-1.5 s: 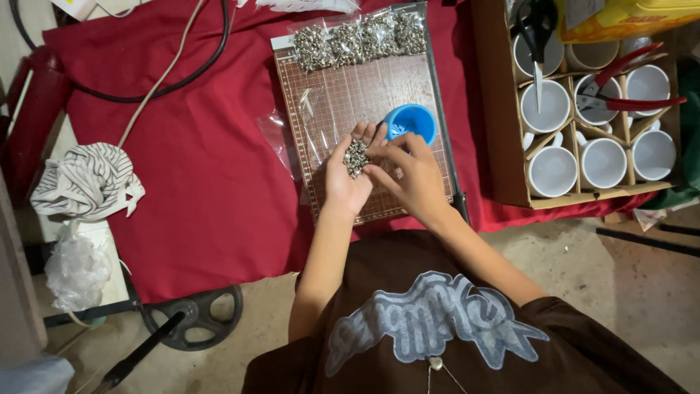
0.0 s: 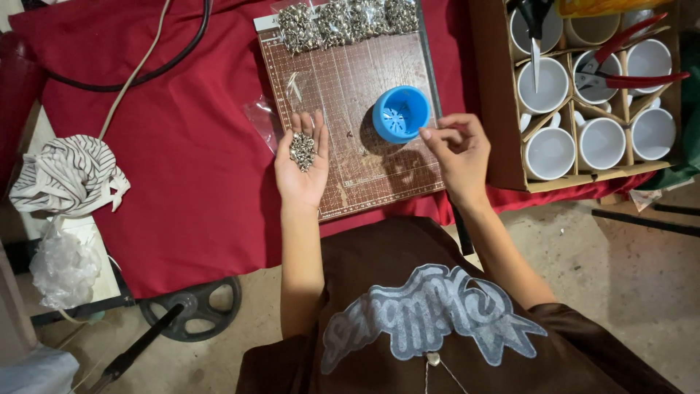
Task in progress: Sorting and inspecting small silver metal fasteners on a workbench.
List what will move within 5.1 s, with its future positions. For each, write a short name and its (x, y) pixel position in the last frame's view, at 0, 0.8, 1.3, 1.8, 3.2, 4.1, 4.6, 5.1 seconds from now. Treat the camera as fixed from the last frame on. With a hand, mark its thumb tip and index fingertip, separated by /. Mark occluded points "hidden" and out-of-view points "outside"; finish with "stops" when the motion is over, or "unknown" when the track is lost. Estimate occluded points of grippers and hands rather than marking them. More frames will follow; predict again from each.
blue plastic cup: (401, 114) (397, 133) (385, 147) (394, 128) (391, 102) stops
handful of small silver fasteners: (302, 151) (306, 156) (322, 156) (340, 122) (323, 131) (335, 138) stops
left hand: (288, 130)/(296, 117) (294, 135)/(301, 123) (312, 135)/(322, 125) (332, 99)/(346, 90) (311, 107)/(320, 90) (324, 115)/(335, 99) stops
right hand: (428, 133)/(442, 122) (418, 171)/(405, 153) (411, 168)/(403, 147) (395, 148)/(394, 129) (374, 120)/(378, 111) (369, 135)/(372, 128) (359, 152)/(362, 145) (349, 154)/(352, 144)

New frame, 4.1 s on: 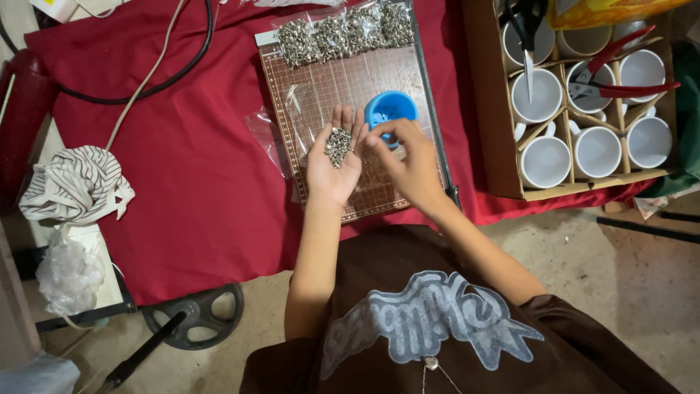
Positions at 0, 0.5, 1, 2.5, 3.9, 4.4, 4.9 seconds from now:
blue plastic cup: (390, 114) (390, 114) (390, 114) (390, 114) (390, 114) (390, 114) (422, 99)
handful of small silver fasteners: (338, 146) (338, 145) (340, 146) (315, 145) (341, 134) (360, 136) (353, 145)
left hand: (327, 124)/(337, 108) (326, 123)/(340, 107) (329, 124)/(342, 108) (301, 125)/(309, 106) (328, 111)/(346, 92) (350, 116)/(365, 96) (343, 123)/(356, 105)
right hand: (371, 143)/(373, 135) (361, 159)/(364, 152) (351, 161)/(354, 152) (366, 154)/(364, 141) (361, 164)/(359, 147) (375, 150)/(377, 145) (430, 103)/(437, 89)

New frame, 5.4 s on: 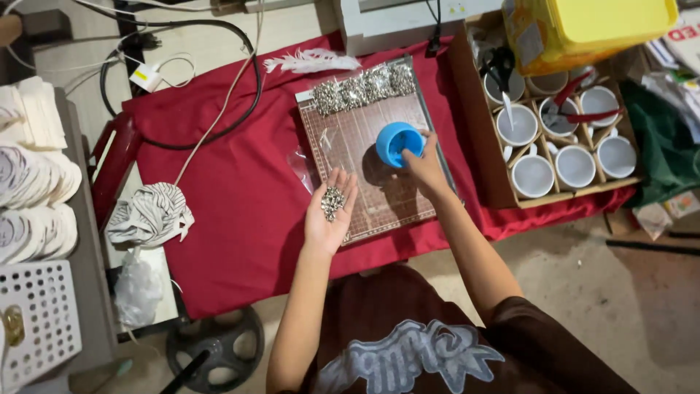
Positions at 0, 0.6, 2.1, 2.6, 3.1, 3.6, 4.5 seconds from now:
blue plastic cup: (399, 144) (359, 163) (375, 121) stops
handful of small silver fasteners: (332, 202) (319, 211) (272, 208) (279, 201) (292, 195) (309, 182) (317, 191)
left hand: (324, 183)/(335, 171) (311, 193)/(324, 182) (258, 190)/(267, 176) (267, 182)/(275, 168) (283, 174)/(293, 162) (297, 165)/(307, 151) (300, 174)/(320, 160)
right hand: (404, 151)/(417, 130) (373, 177)/(356, 160) (310, 210)/(307, 195) (345, 188)/(345, 177) (344, 187)/(340, 176) (311, 193)/(314, 181) (328, 198)/(328, 188)

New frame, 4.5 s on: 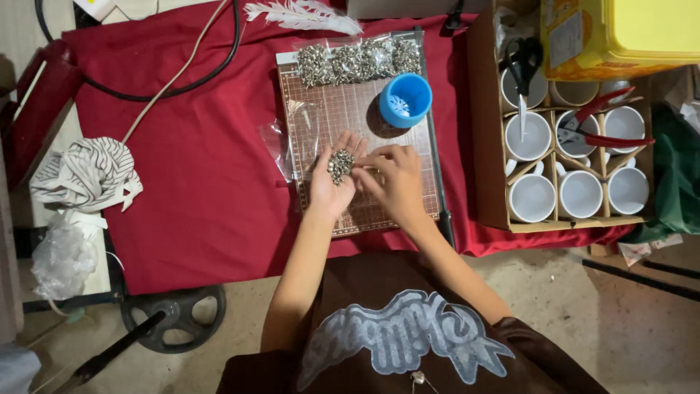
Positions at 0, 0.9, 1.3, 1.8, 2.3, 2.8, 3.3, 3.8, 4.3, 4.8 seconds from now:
left hand: (326, 144)/(348, 133) (330, 145)/(348, 135) (335, 145)/(354, 133) (326, 147)/(339, 135) (333, 147)/(353, 136) (325, 148)/(341, 138) (335, 150)/(354, 139) (324, 148)/(341, 137) (322, 151)/(342, 138) (319, 151)/(333, 137)
right hand: (358, 174)/(360, 163) (368, 175)/(371, 166) (355, 182)/(358, 171) (384, 178)/(389, 170) (349, 188)/(354, 177) (381, 170)/(386, 166) (350, 186)/(347, 175) (376, 170)/(380, 163) (338, 191)/(344, 180) (376, 175)/(381, 173)

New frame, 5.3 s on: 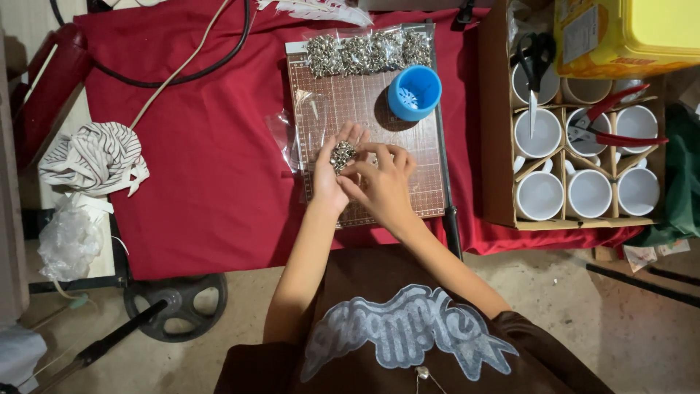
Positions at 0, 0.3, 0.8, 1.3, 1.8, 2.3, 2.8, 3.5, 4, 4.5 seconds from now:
right hand: (343, 183)/(349, 174) (344, 180)/(349, 172) (378, 168)/(381, 158) (343, 176)/(349, 169) (357, 174)/(366, 167) (355, 168)/(362, 160) (356, 163)/(360, 155) (356, 159)/(359, 146) (381, 164)/(382, 157) (359, 150)/(361, 142)

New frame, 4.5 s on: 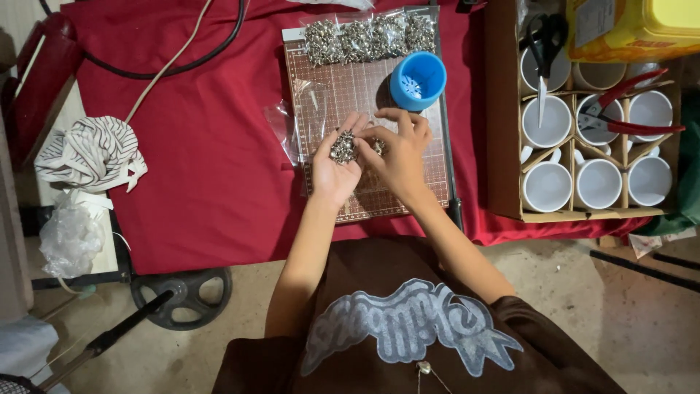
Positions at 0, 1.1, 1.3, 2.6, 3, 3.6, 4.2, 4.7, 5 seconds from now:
left hand: (334, 131)/(355, 114) (332, 132)/(352, 113) (332, 129)/(351, 113) (344, 136)/(360, 132) (344, 141)/(365, 133) (341, 137)/(361, 131) (336, 134)/(360, 122) stops
right hand: (359, 145)/(362, 137) (376, 143)/(380, 135) (388, 155)/(391, 150) (361, 142)/(359, 132) (382, 140)/(385, 134) (363, 152)/(362, 141) (376, 152)/(379, 145) (383, 153)/(386, 146) (387, 153)/(389, 143)

